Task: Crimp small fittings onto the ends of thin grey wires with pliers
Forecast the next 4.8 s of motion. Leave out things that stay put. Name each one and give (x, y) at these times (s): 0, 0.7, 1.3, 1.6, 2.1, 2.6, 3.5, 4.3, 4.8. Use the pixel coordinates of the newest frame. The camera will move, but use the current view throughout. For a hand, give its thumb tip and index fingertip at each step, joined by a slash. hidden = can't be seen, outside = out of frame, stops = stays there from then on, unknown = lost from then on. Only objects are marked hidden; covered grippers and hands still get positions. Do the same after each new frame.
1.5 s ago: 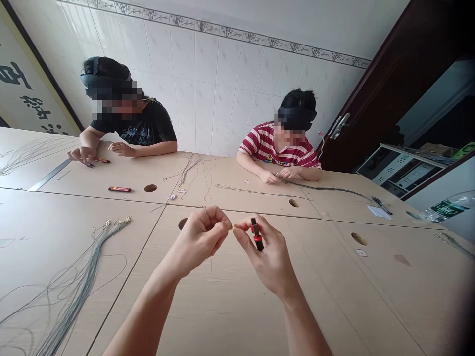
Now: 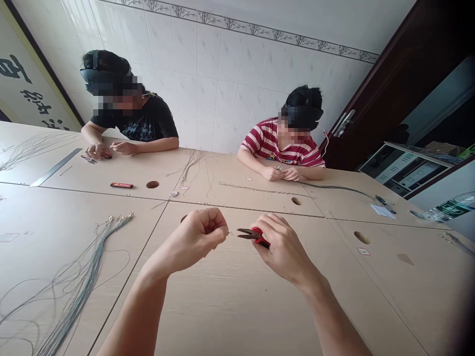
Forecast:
red-handled pliers: (255, 235) (253, 236) (253, 237) (253, 237) (254, 238) (254, 237) (259, 233) (263, 242) (267, 246)
thin grey wire with fitting: (230, 233) (231, 237) (231, 241) (231, 241) (232, 245) (233, 246) (233, 233) (238, 241) (245, 251)
left hand: (223, 234)/(221, 240) (225, 241)/(222, 247) (223, 243)/(222, 250) (224, 243)/(222, 249) (224, 246)/(222, 251) (225, 246)/(223, 252) (229, 228)/(228, 238) (228, 230)/(214, 240) (240, 249)/(221, 259)
right hand: (256, 233)/(254, 240) (258, 231)/(255, 239) (260, 230)/(255, 240) (258, 230)/(255, 238) (262, 225)/(256, 236) (263, 226)/(258, 236) (260, 222)/(261, 232) (263, 231)/(271, 244) (269, 234)/(276, 249)

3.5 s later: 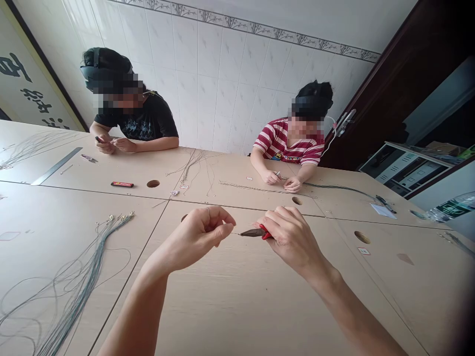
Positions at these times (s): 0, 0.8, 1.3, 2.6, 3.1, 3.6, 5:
red-handled pliers: (260, 232) (264, 241) (269, 245) (276, 241) (260, 242) (236, 252) (251, 247)
thin grey wire with fitting: (235, 232) (240, 240) (246, 250) (204, 231) (216, 237) (214, 241) (220, 246)
left hand: (231, 227)/(229, 237) (229, 229)/(216, 239) (241, 248)/(222, 258) (178, 198)/(161, 214) (190, 202)/(175, 219) (197, 205)/(184, 225) (226, 237)/(224, 247)
right hand: (262, 221)/(263, 232) (264, 230)/(273, 244) (270, 233)/(277, 248) (275, 231)/(278, 245) (249, 239)/(253, 249) (219, 245)/(222, 252) (236, 243)/(238, 253)

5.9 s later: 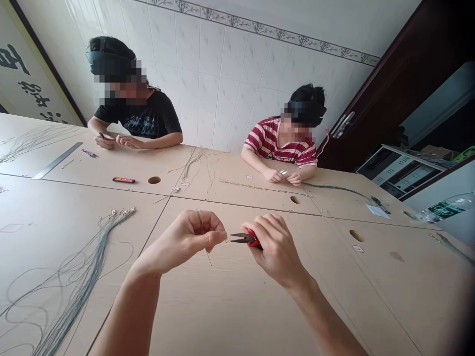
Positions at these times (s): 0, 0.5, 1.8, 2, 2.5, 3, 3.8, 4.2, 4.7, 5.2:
red-handled pliers: (249, 238) (249, 238) (251, 238) (254, 238) (255, 239) (258, 246) (266, 246) (261, 248) (259, 252) (264, 246)
thin grey wire with fitting: (215, 243) (216, 243) (216, 244) (217, 240) (229, 230) (230, 244) (243, 248) (238, 252) (235, 255) (228, 249)
left hand: (225, 234)/(217, 245) (226, 233)/(219, 246) (229, 237)/(223, 247) (223, 239)/(225, 233) (218, 196)/(229, 203) (217, 201)/(192, 226) (245, 240)/(225, 258) (237, 243)/(218, 254) (233, 246)/(214, 254) (231, 233)/(217, 259)
right hand: (251, 230)/(244, 236) (253, 229)/(246, 236) (257, 228)/(247, 232) (257, 227)/(249, 232) (262, 232)/(250, 236) (265, 235)/(258, 242) (278, 233)/(272, 245) (272, 234)/(269, 247) (272, 238)/(267, 250) (265, 242)/(253, 239)

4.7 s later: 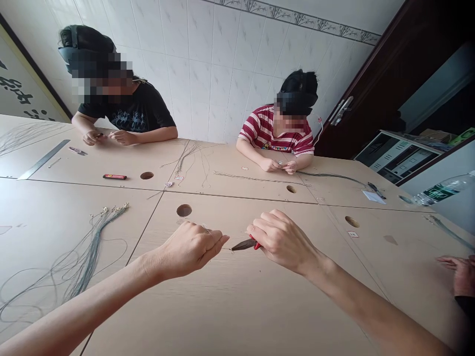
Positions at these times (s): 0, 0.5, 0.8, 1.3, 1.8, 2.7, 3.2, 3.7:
red-handled pliers: (251, 242) (255, 237) (255, 240) (252, 242) (258, 245) (256, 261) (255, 260) (263, 253)
thin grey wire with fitting: (225, 247) (217, 242) (223, 244) (225, 242) (225, 241) (223, 250) (225, 249) (231, 241)
left hand: (222, 238)/(201, 248) (220, 225)/(207, 251) (224, 229)/(218, 249) (223, 240)/(224, 258) (220, 236)/(218, 248) (223, 246)/(224, 258) (226, 245)/(222, 256) (223, 238)/(228, 238)
right hand: (263, 229)/(259, 240) (256, 232)/(244, 230) (243, 234)/(230, 243) (232, 244)/(235, 257) (236, 242)/(239, 254) (244, 250)/(235, 258) (242, 250)/(236, 260) (243, 247)/(245, 259)

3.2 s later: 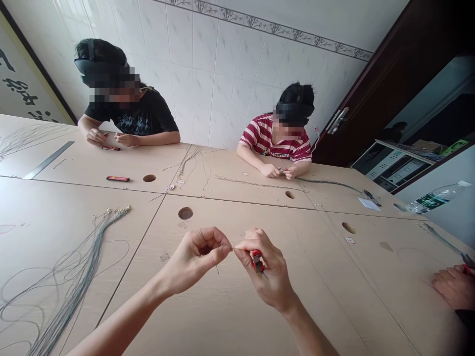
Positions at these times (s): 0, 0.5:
left hand: (230, 245)/(226, 257) (227, 239)/(231, 240)

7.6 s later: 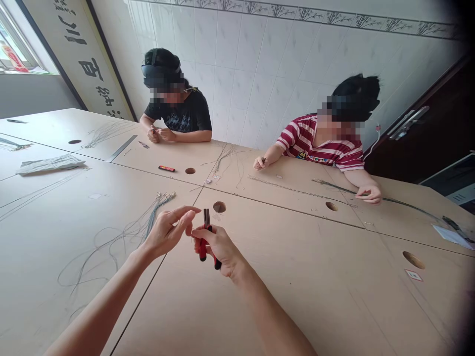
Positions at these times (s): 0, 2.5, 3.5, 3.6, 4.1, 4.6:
red-handled pliers: (206, 234) (318, 234) (282, 214) (279, 215) (275, 216) (280, 218)
thin grey wire with fitting: (189, 234) (259, 261) (257, 259) stops
right hand: (193, 232)/(195, 239) (303, 224)/(305, 234) (264, 210)/(268, 223) (262, 212)/(267, 226) stops

